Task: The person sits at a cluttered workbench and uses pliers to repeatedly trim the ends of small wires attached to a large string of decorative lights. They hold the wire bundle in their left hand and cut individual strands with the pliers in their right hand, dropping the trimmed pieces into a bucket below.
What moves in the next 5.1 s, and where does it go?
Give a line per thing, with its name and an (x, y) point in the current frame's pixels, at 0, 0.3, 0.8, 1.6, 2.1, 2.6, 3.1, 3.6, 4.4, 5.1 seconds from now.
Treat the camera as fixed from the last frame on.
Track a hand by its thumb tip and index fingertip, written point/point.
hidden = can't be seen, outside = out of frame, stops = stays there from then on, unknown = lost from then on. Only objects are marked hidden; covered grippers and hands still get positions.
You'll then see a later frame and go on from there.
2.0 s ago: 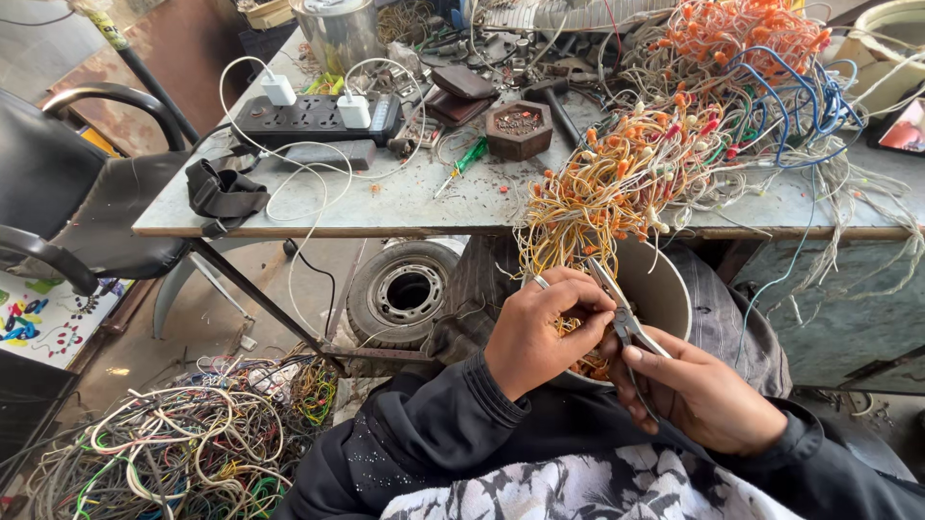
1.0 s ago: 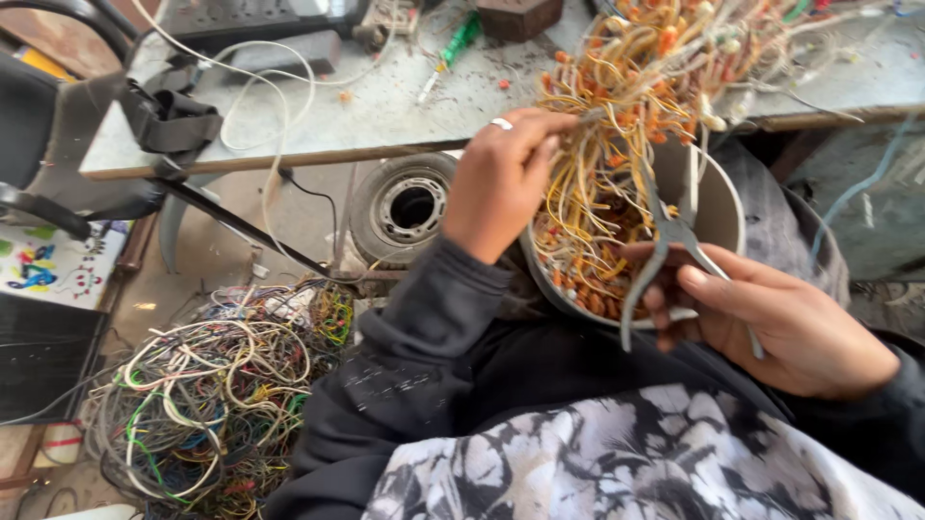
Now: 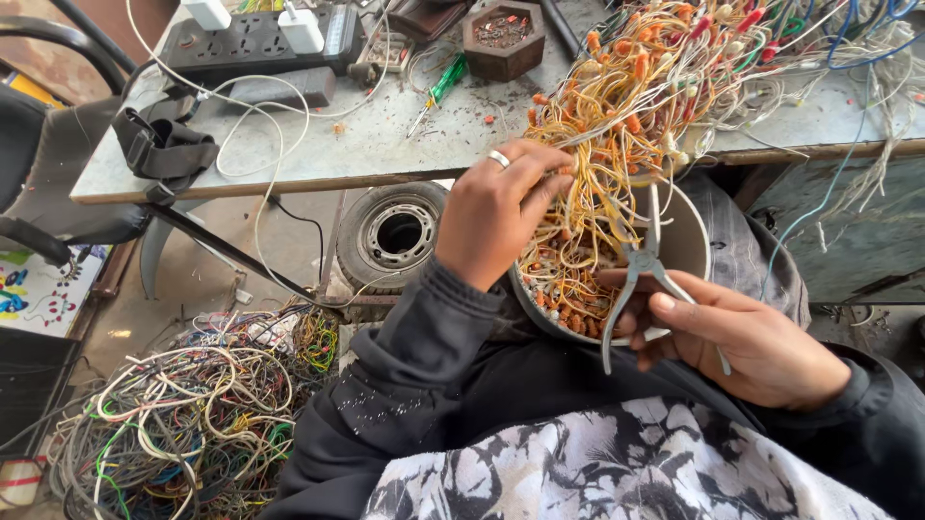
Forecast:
metal needle-nose pliers: (643, 263) (620, 274) (630, 247) (605, 276) (614, 267) (615, 265) (620, 266) (637, 247) (619, 248) (602, 255)
tangled orange string lights: (622, 116) (611, 112) (605, 113) (600, 103) (599, 99) (595, 100) (597, 97) (587, 102) (592, 89) (584, 87)
left hand: (565, 182)/(559, 162) (562, 192)/(562, 177) (571, 225)/(561, 197) (557, 226)/(558, 201) (592, 266)/(604, 242) (593, 266)/(598, 244) (597, 267)/(602, 244) (573, 238)/(575, 223) (545, 190)/(544, 170) (548, 179)/(552, 168)
right hand: (661, 298)/(609, 282) (644, 309)/(603, 302) (648, 281)/(602, 267) (624, 307)/(591, 288) (634, 302)/(595, 281) (633, 298)/(591, 277) (620, 301)/(613, 301) (639, 282)/(628, 271) (645, 276)/(630, 262) (631, 278)/(602, 262)

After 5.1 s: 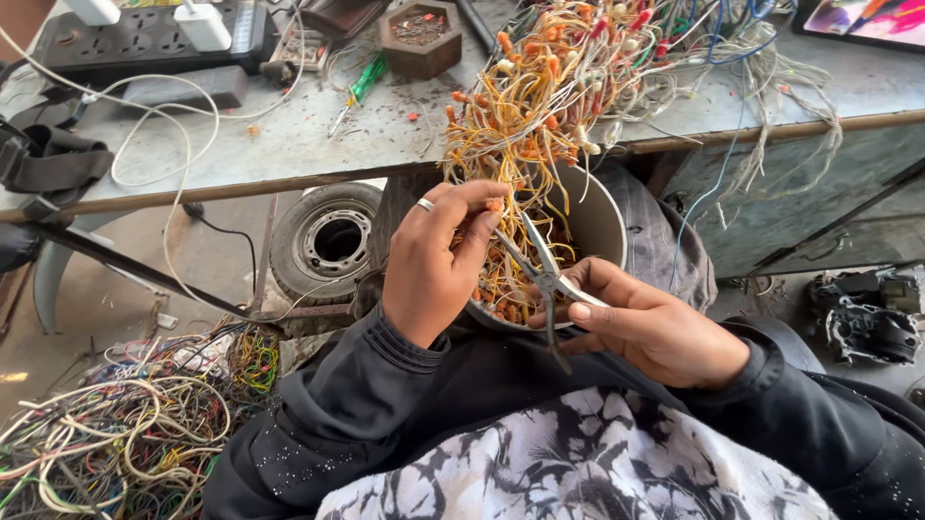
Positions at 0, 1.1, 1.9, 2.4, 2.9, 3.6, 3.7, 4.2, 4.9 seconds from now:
metal needle-nose pliers: (549, 282) (546, 268) (548, 264) (573, 269) (577, 264) (601, 252) (605, 254) (619, 251) (619, 257)
tangled orange string lights: (523, 123) (539, 137) (542, 132) (524, 149) (504, 149) (507, 141) (512, 138) (522, 145) (552, 131)
left hand: (493, 212)/(496, 201) (516, 265)/(523, 244) (525, 268)/(528, 245) (533, 276)/(536, 257) (537, 276)/(542, 254) (513, 276)/(518, 262) (516, 289)/(525, 268) (482, 192)/(479, 181) (486, 186)/(487, 153)
right hand: (578, 304)/(550, 288) (569, 285)/(546, 275) (560, 282)/(535, 277) (569, 313)/(559, 293) (593, 287)/(569, 289) (608, 284)/(601, 268) (620, 280)/(616, 264) (645, 272)/(624, 262) (643, 275)/(624, 272)

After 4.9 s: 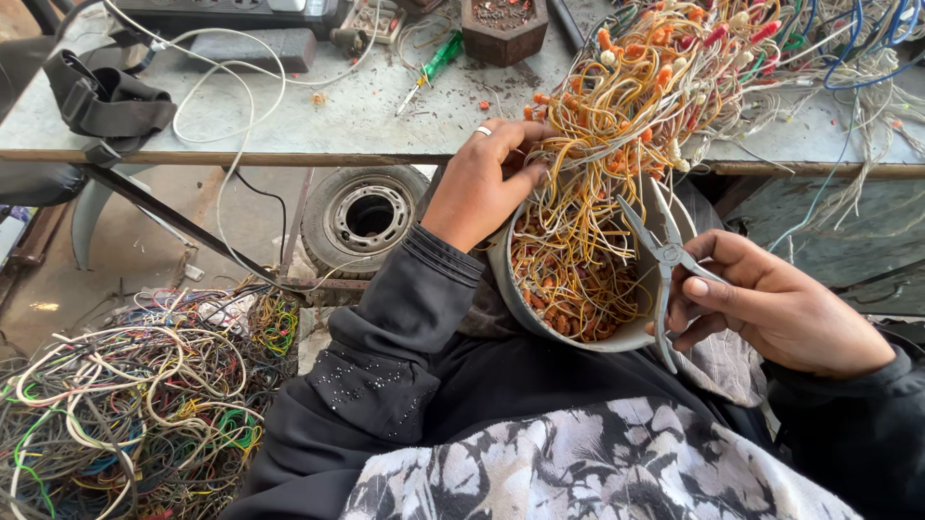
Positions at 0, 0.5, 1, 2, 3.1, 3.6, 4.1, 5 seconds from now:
metal needle-nose pliers: (671, 256) (668, 248) (667, 248) (639, 251) (670, 252) (594, 245) (578, 237) (582, 234)
tangled orange string lights: (619, 116) (607, 113) (605, 106) (615, 98) (606, 98) (613, 104) (607, 104) (602, 98)
left hand: (539, 167)/(544, 132) (553, 168)/(555, 123) (584, 196)/(591, 174) (587, 182)/(579, 176) (550, 214)/(558, 188) (555, 214)/(563, 193) (555, 229)/(561, 211) (559, 240)/(556, 226)
right hand: (696, 277)/(673, 272) (694, 270)/(672, 265) (695, 269)/(673, 262) (666, 271)/(630, 257) (699, 279)/(659, 275) (613, 267)/(600, 261) (591, 257)/(575, 254) (573, 272)/(583, 249)

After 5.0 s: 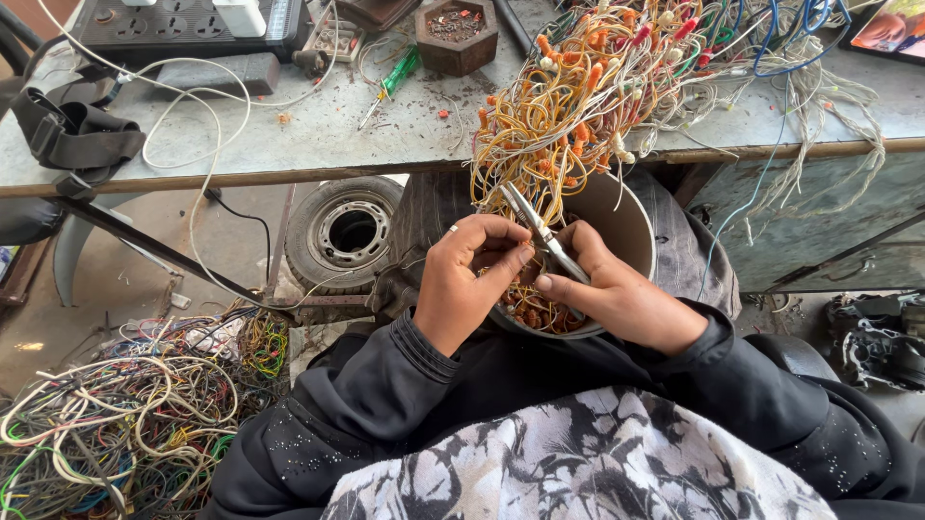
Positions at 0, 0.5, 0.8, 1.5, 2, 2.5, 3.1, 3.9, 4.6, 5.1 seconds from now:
metal needle-nose pliers: (549, 244) (553, 246) (551, 244) (555, 249) (552, 255) (557, 254) (564, 257) (648, 238) (676, 224) (616, 222)
tangled orange string lights: (559, 116) (560, 121) (560, 122) (562, 126) (562, 124) (557, 127) (557, 126) (548, 127) (576, 106) (573, 114)
left hand: (527, 251)/(522, 237) (529, 253)/(525, 242) (531, 251)/(527, 238) (529, 251)/(533, 236) (526, 253)/(532, 236) (526, 254)/(531, 241) (503, 235)/(506, 224) (520, 270)/(534, 265) (552, 178)/(555, 164) (558, 192)/(553, 178)
right hand: (542, 281)/(552, 258) (552, 277)/(557, 264) (552, 285)/(560, 265) (551, 293)/(570, 276) (551, 292)/(569, 277) (539, 296)/(547, 264) (543, 298)/(566, 255) (673, 259)/(647, 260) (699, 246)/(683, 253) (642, 264)/(621, 246)

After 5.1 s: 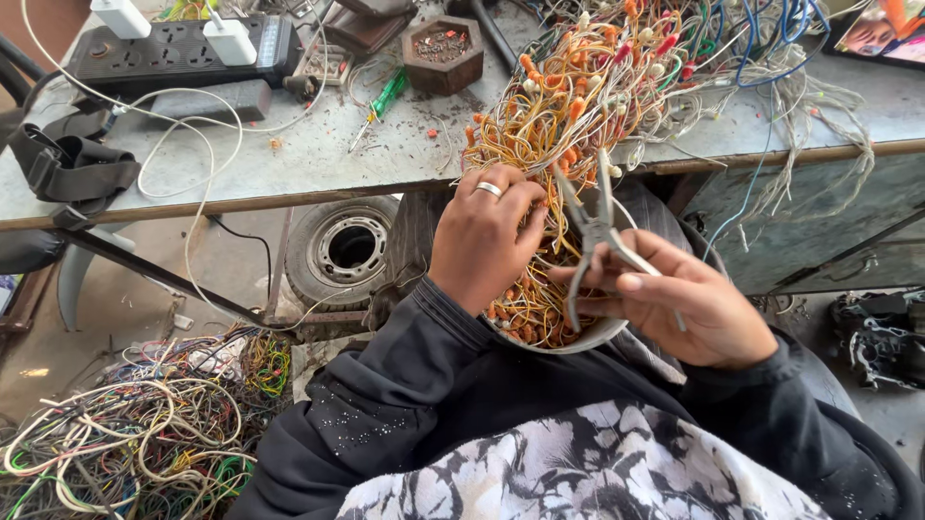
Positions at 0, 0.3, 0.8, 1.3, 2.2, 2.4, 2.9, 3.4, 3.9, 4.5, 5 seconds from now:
metal needle-nose pliers: (598, 235) (575, 242) (570, 237) (559, 242) (555, 244) (549, 236) (544, 241) (541, 240) (557, 254) (572, 253) (595, 251)
left hand: (541, 207)/(536, 194) (525, 205)/(521, 190) (520, 214)/(517, 199) (502, 180)/(496, 170) (530, 214)/(528, 197) (531, 237)/(529, 219) (525, 245)/(522, 229) (519, 242)/(521, 226) (533, 255)/(540, 237) (502, 225)/(502, 216) (511, 205)/(519, 190)
right hand: (626, 277)/(605, 259) (607, 286)/(582, 262) (599, 283)/(580, 263) (590, 284)/(572, 273) (589, 275)/(567, 270) (579, 274)/(559, 262) (570, 279)/(556, 266) (563, 280)/(550, 271) (567, 277)/(551, 262) (575, 282)/(574, 266) (617, 274)/(606, 279)

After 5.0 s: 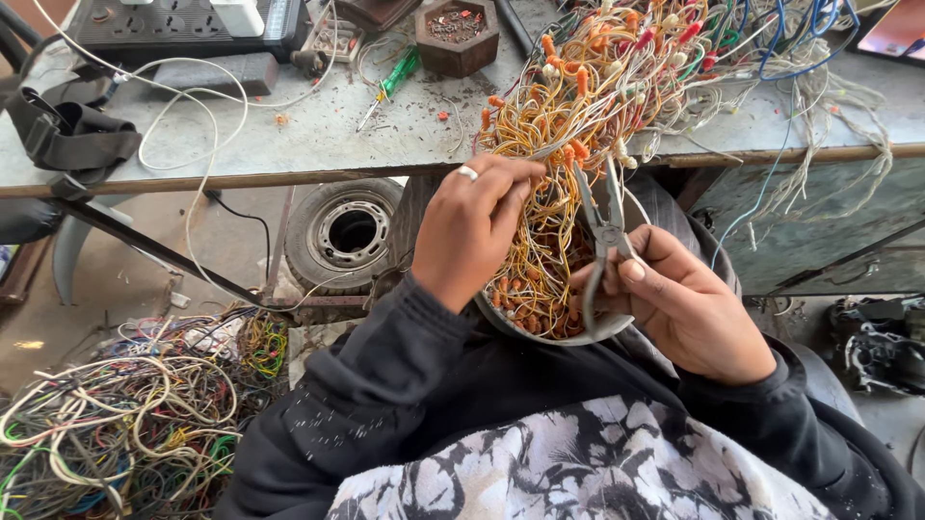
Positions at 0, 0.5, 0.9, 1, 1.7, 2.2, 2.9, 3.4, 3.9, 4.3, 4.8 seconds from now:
metal needle-nose pliers: (610, 237) (590, 243) (585, 243) (585, 244) (564, 271) (564, 275) (575, 277) (588, 274) (598, 266) (622, 239) (617, 238)
tangled orange string lights: (562, 118) (569, 120) (565, 118) (565, 119) (570, 116) (568, 121) (553, 136) (548, 143) (553, 141) (557, 139) (577, 129)
left hand: (527, 186)/(536, 170) (521, 195)/(528, 169) (528, 199)/(527, 173) (528, 202)/(522, 183) (523, 211)/(517, 200) (553, 282)/(544, 263) (551, 287)/(540, 268) (551, 292)/(545, 275) (540, 273)/(534, 260) (543, 276)/(545, 255) (582, 178)/(589, 148)
right hand: (632, 261)/(619, 266) (612, 264)/(592, 264) (607, 264)/(586, 267) (605, 265)/(586, 270) (583, 296)/(563, 290) (582, 294)/(561, 285) (582, 298)/(568, 287) (575, 317)/(566, 283) (581, 309)/(580, 292) (618, 270)/(607, 249) (620, 268)/(601, 253)

